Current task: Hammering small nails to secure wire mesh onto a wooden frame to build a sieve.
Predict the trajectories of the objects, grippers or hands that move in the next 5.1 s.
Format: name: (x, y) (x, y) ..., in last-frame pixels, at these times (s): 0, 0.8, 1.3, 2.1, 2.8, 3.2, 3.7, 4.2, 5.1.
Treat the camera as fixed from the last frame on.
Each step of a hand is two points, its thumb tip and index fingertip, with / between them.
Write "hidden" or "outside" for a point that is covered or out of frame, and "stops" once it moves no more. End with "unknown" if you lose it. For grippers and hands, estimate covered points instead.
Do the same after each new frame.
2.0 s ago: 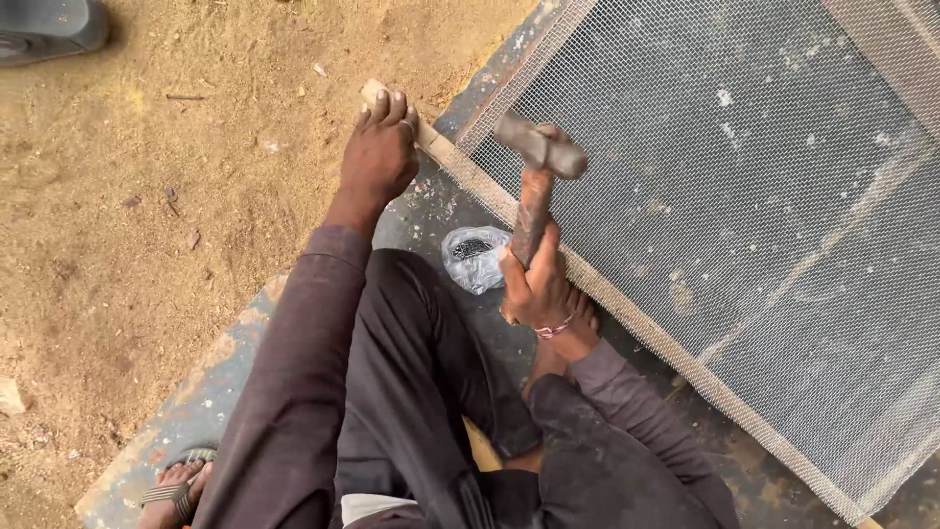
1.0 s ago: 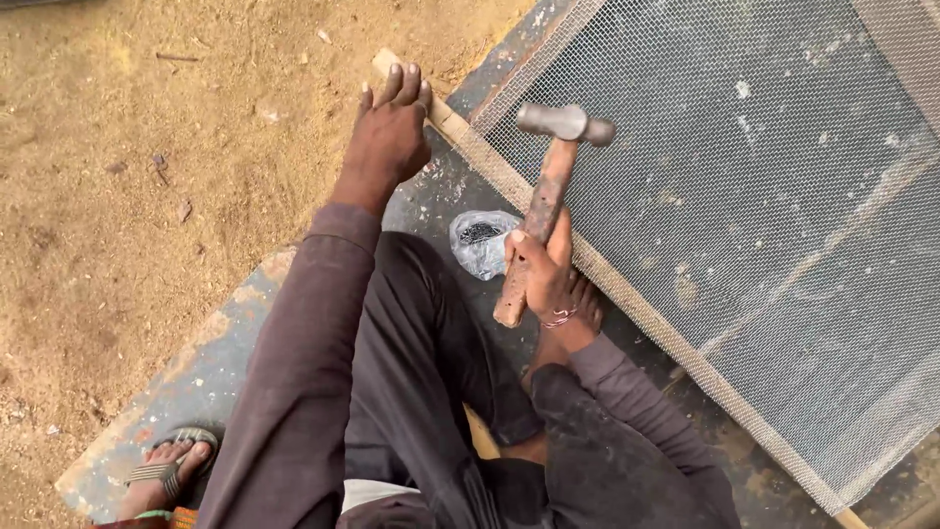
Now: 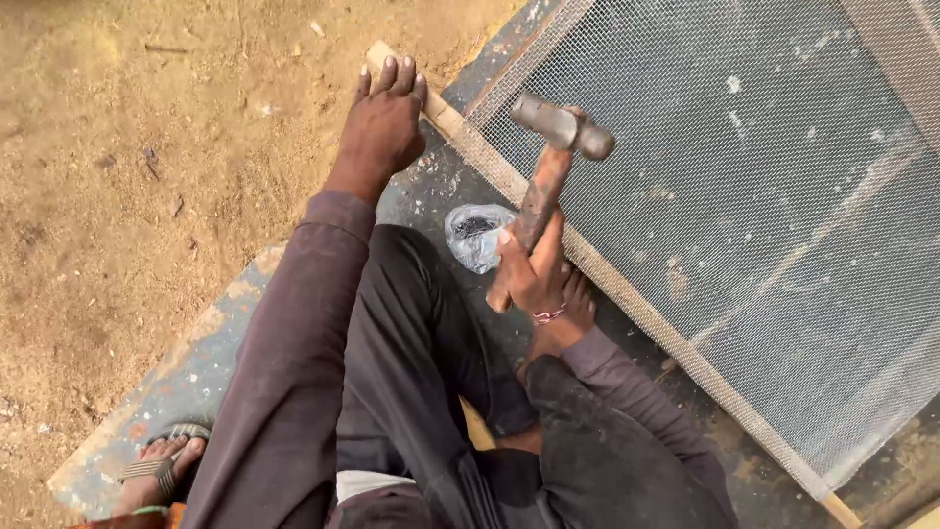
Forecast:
ball-peen hammer with wooden handle: (543, 191) (528, 186) (496, 189) (612, 303) (634, 321) (658, 327) (653, 327) (657, 333) (649, 331)
left hand: (404, 116)/(417, 73) (398, 138)/(421, 80) (395, 152)/(412, 99) (436, 234)/(443, 226) (459, 230)/(460, 222) (478, 170)/(480, 155) (490, 52)/(495, 48) (499, 49)/(503, 41) (505, 66)/(540, 39)
right hand: (503, 242)/(520, 217) (502, 239)/(536, 185) (504, 240)/(522, 187) (591, 339)/(614, 295) (605, 350)/(617, 324) (629, 358)/(639, 340) (626, 366)/(642, 337) (630, 373)/(651, 340) (626, 370)/(649, 339)

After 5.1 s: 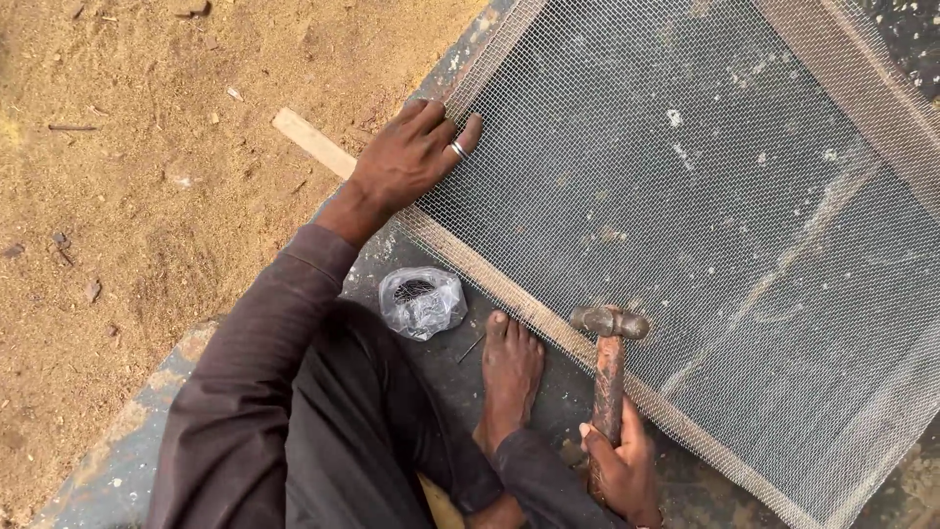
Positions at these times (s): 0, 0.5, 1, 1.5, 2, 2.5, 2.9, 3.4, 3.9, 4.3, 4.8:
ball-peen hammer with wooden handle: (608, 385) (727, 340) (478, 205) (471, 199) (468, 189) (458, 202) (473, 214) (473, 211) (484, 221) (457, 187) (453, 149)
left hand: (443, 140)/(475, 116) (448, 133)/(473, 92) (439, 134)/(446, 94) (447, 131)/(446, 89) (452, 121)/(446, 89) (358, 135)/(337, 111) (357, 136)/(343, 115) (355, 139)/(352, 132) (350, 134)/(345, 130) (348, 138)/(348, 136) (348, 134)/(352, 136)
right hand: (589, 429)/(609, 391) (685, 415)/(694, 370) (449, 228)/(464, 217) (441, 225)/(458, 216) (440, 215)/(457, 202) (432, 233)/(449, 214) (438, 248)/(462, 226) (430, 245)/(464, 213) (450, 240)/(471, 204) (424, 231)/(458, 183) (441, 215)/(456, 164)

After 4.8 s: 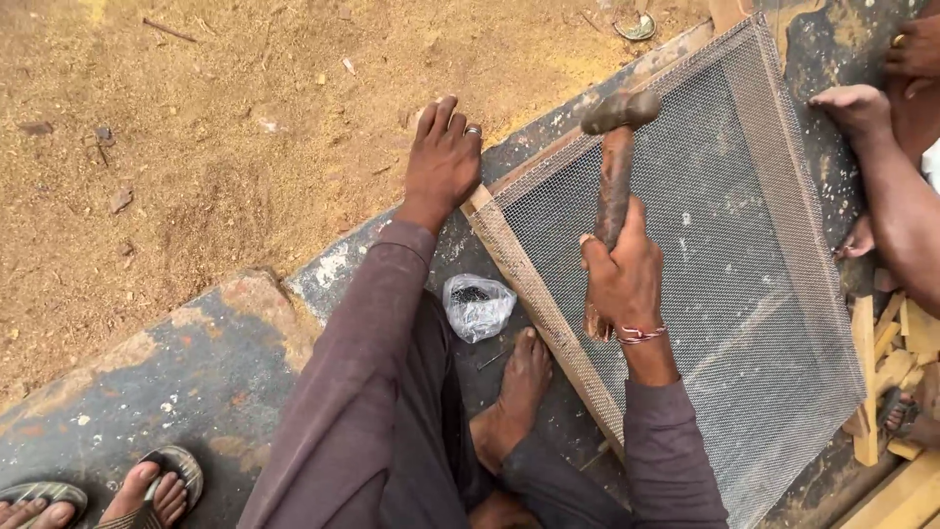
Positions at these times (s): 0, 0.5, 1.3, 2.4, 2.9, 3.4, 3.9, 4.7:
ball-peen hammer with wooden handle: (613, 194) (592, 211) (573, 215) (733, 394) (732, 425) (714, 445) (697, 449) (688, 450)
small metal nail: hidden hidden hidden hidden hidden hidden (475, 349) (455, 351)
left hand: (476, 142)/(467, 143) (475, 146)/(469, 140) (476, 142)/(467, 138) (474, 300)/(471, 294) (465, 313)/(469, 303) (467, 314)/(473, 300) (476, 363)/(484, 347) (458, 342)/(462, 337)
right hand: (583, 241)/(602, 205) (574, 245)/(599, 212) (549, 257)/(575, 222) (712, 438)/(716, 402) (714, 463)/(711, 425) (698, 480)/(695, 445) (679, 483)/(680, 441) (677, 484)/(672, 443)

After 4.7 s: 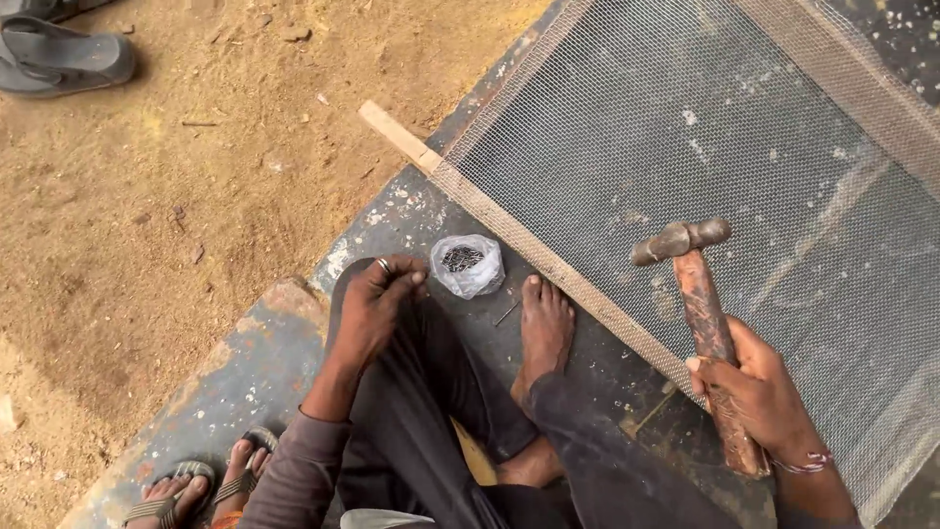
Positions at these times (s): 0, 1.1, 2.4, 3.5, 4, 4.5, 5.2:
ball-peen hammer with wooden handle: (707, 323) (798, 233) (764, 225) (751, 229) (747, 233) (742, 243) (730, 245)
left hand: (415, 274)/(419, 269) (528, 49)/(529, 39) (528, 87)/(527, 86) (530, 85)/(527, 82) (535, 71)/(541, 59) (525, 84)/(517, 82) (530, 72)/(528, 64)
right hand: (693, 361)/(692, 322) (779, 266)/(768, 240) (743, 258)/(737, 234) (734, 261)/(725, 237) (729, 262)/(721, 241) (726, 272)/(719, 250) (718, 274)/(712, 258)

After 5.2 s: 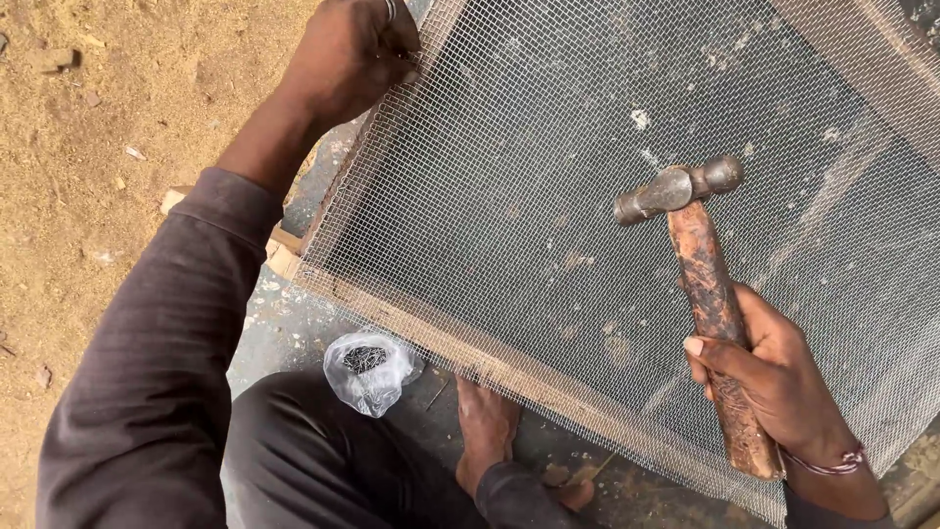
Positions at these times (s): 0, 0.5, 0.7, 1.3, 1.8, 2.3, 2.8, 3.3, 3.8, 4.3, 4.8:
ball-peen hammer with wooden handle: (711, 294) (708, 294) (709, 293) (708, 298) (707, 300) (709, 301) (708, 301) (711, 299) (716, 299) (709, 246) (503, 136)
left hand: (416, 69)/(411, 58) (422, 72)/(414, 36) (417, 67)/(415, 30) (396, 43)/(407, 17) (394, 63)/(394, 16) (382, 68)/outside (400, 77)/(379, 12) (430, 87)/(409, 48) (427, 78)/(433, 53) (446, 58)/(440, 45) (420, 55)/(425, 46)
right hand: (697, 345)/(689, 302) (692, 342)/(686, 295) (693, 342)/(686, 298) (693, 344)/(686, 311) (690, 348)/(682, 308) (693, 346)/(683, 299) (693, 345)/(683, 300) (695, 342)/(685, 308) (698, 345)/(689, 300) (687, 319)/(681, 251) (471, 179)/(489, 122)

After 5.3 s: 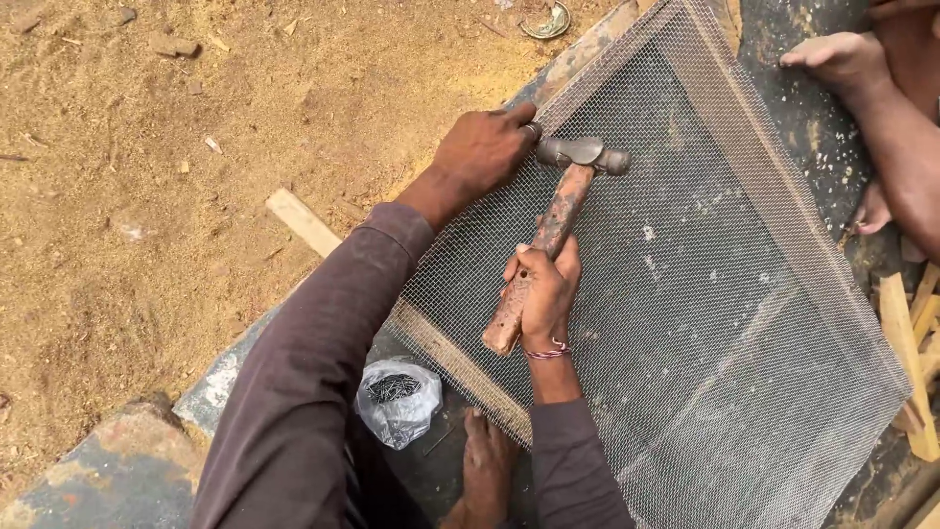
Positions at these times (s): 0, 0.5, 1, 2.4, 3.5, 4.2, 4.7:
ball-peen hammer with wooden handle: (552, 229) (555, 228) (546, 267) (569, 259) (531, 215) (548, 241) (485, 221)
left hand: (529, 143)/(517, 145) (525, 136)/(520, 134) (451, 215)/(448, 167) (370, 215)/(358, 224) (362, 205)/(351, 216) stops
right hand: (526, 247)/(536, 229) (521, 247)/(542, 221) (519, 272)/(530, 265) (516, 260)/(615, 239) (497, 231)/(589, 199) (506, 239)/(591, 211) (466, 244)/(538, 195)

